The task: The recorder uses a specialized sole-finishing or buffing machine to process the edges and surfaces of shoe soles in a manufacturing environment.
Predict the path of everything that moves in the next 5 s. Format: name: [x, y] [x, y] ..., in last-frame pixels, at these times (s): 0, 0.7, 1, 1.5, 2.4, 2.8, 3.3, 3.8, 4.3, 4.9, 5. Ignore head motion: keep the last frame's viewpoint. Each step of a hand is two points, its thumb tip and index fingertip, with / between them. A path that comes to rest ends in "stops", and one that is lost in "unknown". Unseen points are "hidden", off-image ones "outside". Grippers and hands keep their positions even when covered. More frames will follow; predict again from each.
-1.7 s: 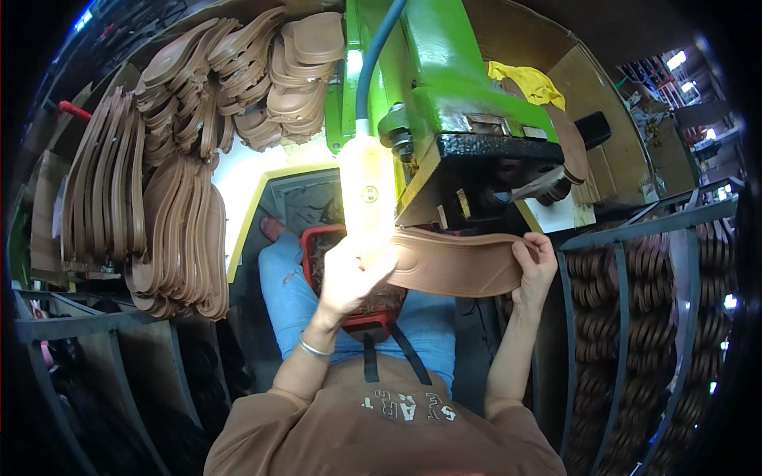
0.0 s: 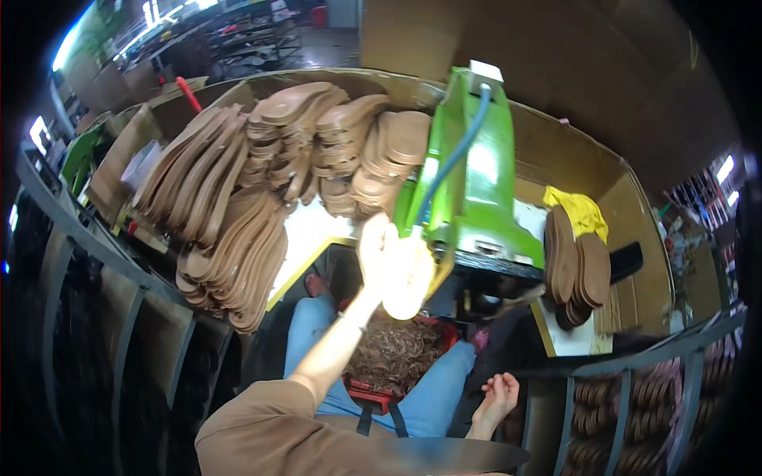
brown shoe sole: [352, 112] [321, 116] [301, 188] [408, 379] [467, 360] [404, 341] [386, 343] [434, 344] [463, 354] [419, 342] [400, 341]
left hand: [408, 235]/[401, 220] [331, 137]/[324, 121] [287, 247]/[287, 228] [378, 374]/[378, 318] [420, 348]/[422, 334] [356, 323]/[357, 305] [332, 348]/[330, 332] [386, 329]/[390, 317] [417, 344]/[418, 331] [367, 324]/[368, 309] [347, 320]/[348, 304]
right hand: [500, 377]/[506, 374] [453, 379]/[459, 376] [432, 375]/[434, 370] [441, 404]/[455, 384] [525, 370]/[546, 362] [492, 337]/[492, 327] [469, 333]/[487, 314] [520, 331]/[530, 321] [544, 345]/[551, 332] [502, 327]/[510, 317] [486, 330]/[494, 320]

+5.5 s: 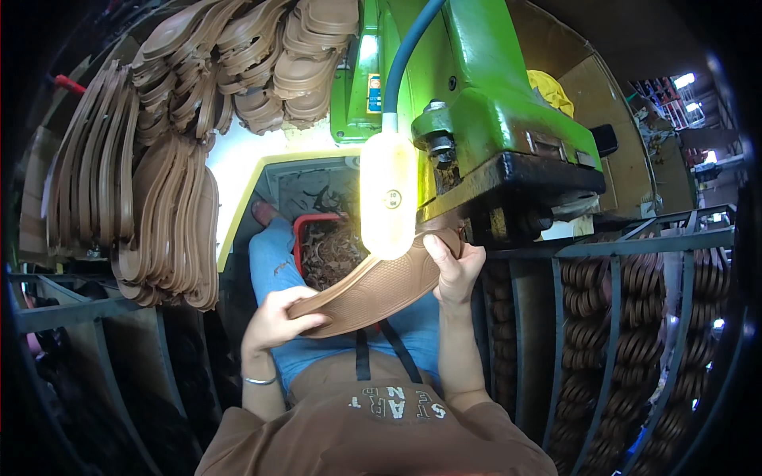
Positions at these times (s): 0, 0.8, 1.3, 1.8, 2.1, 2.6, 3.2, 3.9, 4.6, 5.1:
brown shoe sole: [377, 287] [375, 291] [397, 285] [414, 291] [434, 295] [455, 279] [415, 267] [441, 270] [450, 274] [443, 271]
left hand: [323, 319]/[321, 301] [349, 310]/[325, 302] [401, 258]/[396, 243] [423, 247]/[412, 244] [403, 262]/[398, 240] [417, 258]/[414, 235] [358, 270]/[355, 249] [382, 256]/[377, 250] [424, 253]/[422, 242] [387, 255]/[382, 247]
right hand: [427, 241]/[437, 220] [415, 242]/[426, 222] [431, 260]/[430, 249] [410, 312]/[411, 290] [458, 339]/[456, 321] [488, 319]/[484, 305] [494, 258]/[492, 239] [517, 273]/[509, 258] [487, 301]/[483, 286] [515, 270]/[509, 257]

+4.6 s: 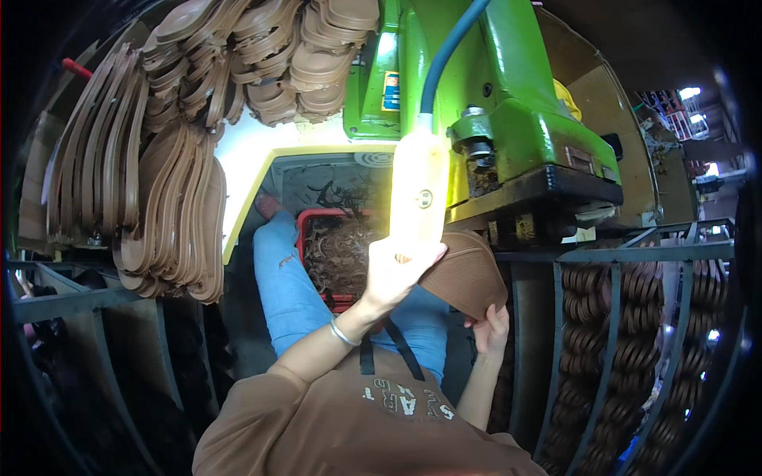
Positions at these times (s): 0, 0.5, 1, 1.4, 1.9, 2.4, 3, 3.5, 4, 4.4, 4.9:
brown shoe sole: [460, 274] [454, 271] [379, 265] [382, 289] [460, 275] [469, 280] [425, 266] [495, 277] [549, 133] stops
brown shoe sole: [351, 11] [351, 11] [351, 11] [351, 11] [351, 11] [351, 11] [351, 11] [351, 11] [351, 11] [353, 9] [284, 213]
left hand: [438, 252]/[436, 241] [402, 253]/[397, 245] [306, 245]/[305, 233] [347, 320]/[345, 306] [398, 279]/[397, 257] [454, 242]/[452, 238] [352, 262]/[349, 240] [281, 256]/[325, 241] [299, 128]/[301, 120] [370, 22]/[338, 5] [207, 302]/[162, 229]
right hand: [493, 303]/[489, 287] [524, 274]/[518, 260] [462, 249]/[460, 231] [416, 255]/[419, 234] [538, 269]/[535, 254] [494, 326]/[486, 315] [509, 255]/[502, 245] [554, 304]/[547, 289] [559, 175]/[545, 159] [545, 209]/[538, 198] [441, 242]/[410, 236]

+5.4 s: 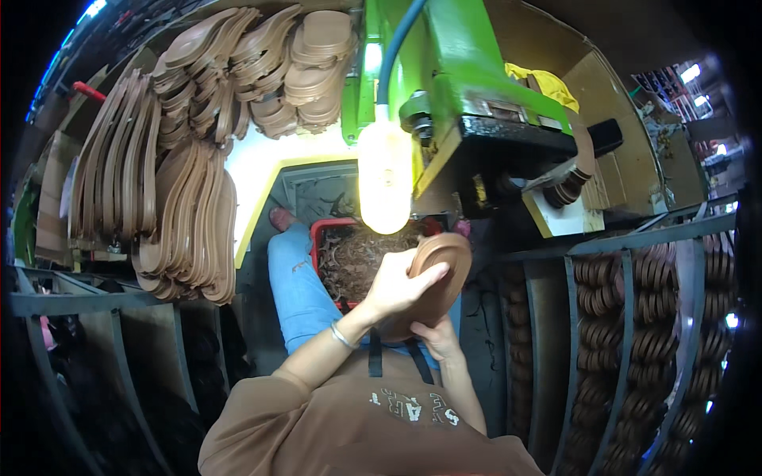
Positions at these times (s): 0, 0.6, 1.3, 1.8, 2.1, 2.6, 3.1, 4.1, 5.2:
brown shoe sole: [426, 289] [458, 276] [379, 271] [398, 275] [434, 261] [387, 275] [406, 279] [444, 253] [456, 248]
left hand: [442, 267]/[441, 254] [426, 253]/[424, 235] [313, 279]/[317, 260] [400, 256]/[401, 233] [402, 271]/[405, 249] [342, 269]/[327, 264] [411, 246]/[408, 233] [397, 249]/[397, 236] [415, 246]/[413, 232]
right hand: [411, 328]/[414, 304] [502, 308]/[508, 291] [464, 240]/[471, 221] [422, 236]/[432, 215] [498, 230]/[510, 223] [452, 244]/[465, 238] [425, 243]/[434, 227] [521, 217]/[524, 203] [542, 210]/[536, 201]

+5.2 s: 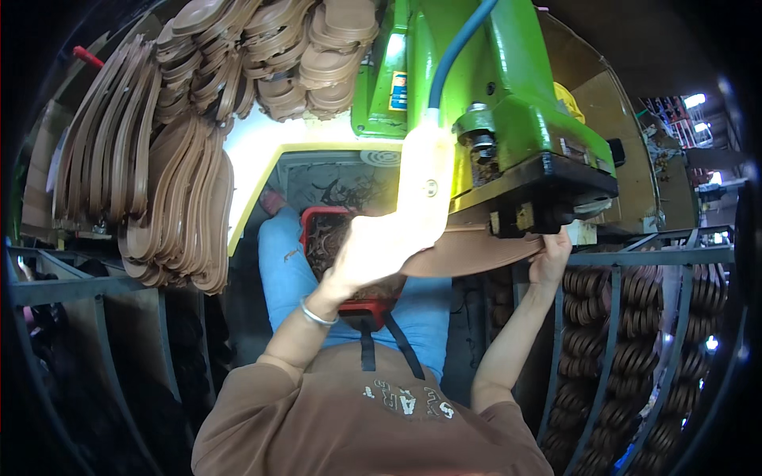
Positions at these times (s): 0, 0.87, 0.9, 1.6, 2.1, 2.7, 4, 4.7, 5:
brown shoe sole: [464, 252] [398, 283] [400, 280] [449, 281] [438, 259] [387, 262] [497, 121] [531, 119] [537, 131]
left hand: [427, 247]/[426, 233] [399, 278]/[397, 256] [411, 265]/[408, 244] [429, 266]/[421, 236] [352, 244]/[349, 220] [302, 258]/[296, 238] [380, 250]/[381, 248] [339, 189]/[351, 166] [342, 56]/[330, 38]
right hand: [546, 222]/[541, 213] [426, 242]/[434, 233] [431, 244]/[440, 233] [485, 306]/[488, 297] [497, 263]/[508, 253] [460, 238]/[475, 227] [475, 146]/[508, 138] [515, 123]/[532, 126] [521, 135]/[540, 141]

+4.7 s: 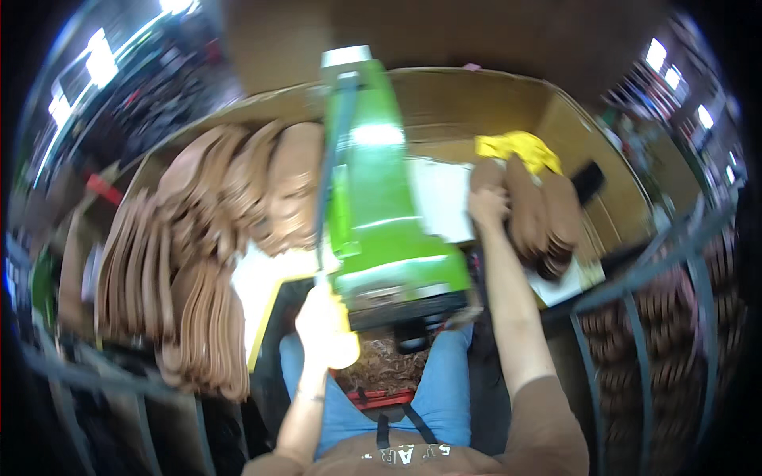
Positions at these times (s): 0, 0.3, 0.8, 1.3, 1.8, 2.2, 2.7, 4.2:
brown shoe sole: [487, 182] [497, 191] [477, 194] hidden hidden hidden hidden hidden
brown shoe sole: [286, 160] [286, 160] [260, 225] [379, 370] [411, 384] [448, 367] [389, 363] [354, 388]
left hand: [313, 319]/[320, 296] [281, 208]/[266, 195] [272, 259]/[230, 237] [338, 390]/[339, 341] [406, 354]/[402, 342] [404, 362]/[403, 349] [337, 368]/[335, 349] [309, 416]/[309, 400]
right hand: [473, 194]/[493, 187] [483, 203]/[504, 199] [462, 222]/[484, 209] [430, 379]/[429, 357] [410, 431]/[409, 410] [512, 360]/[515, 350] [476, 313]/[476, 290] [395, 344]/[398, 322]

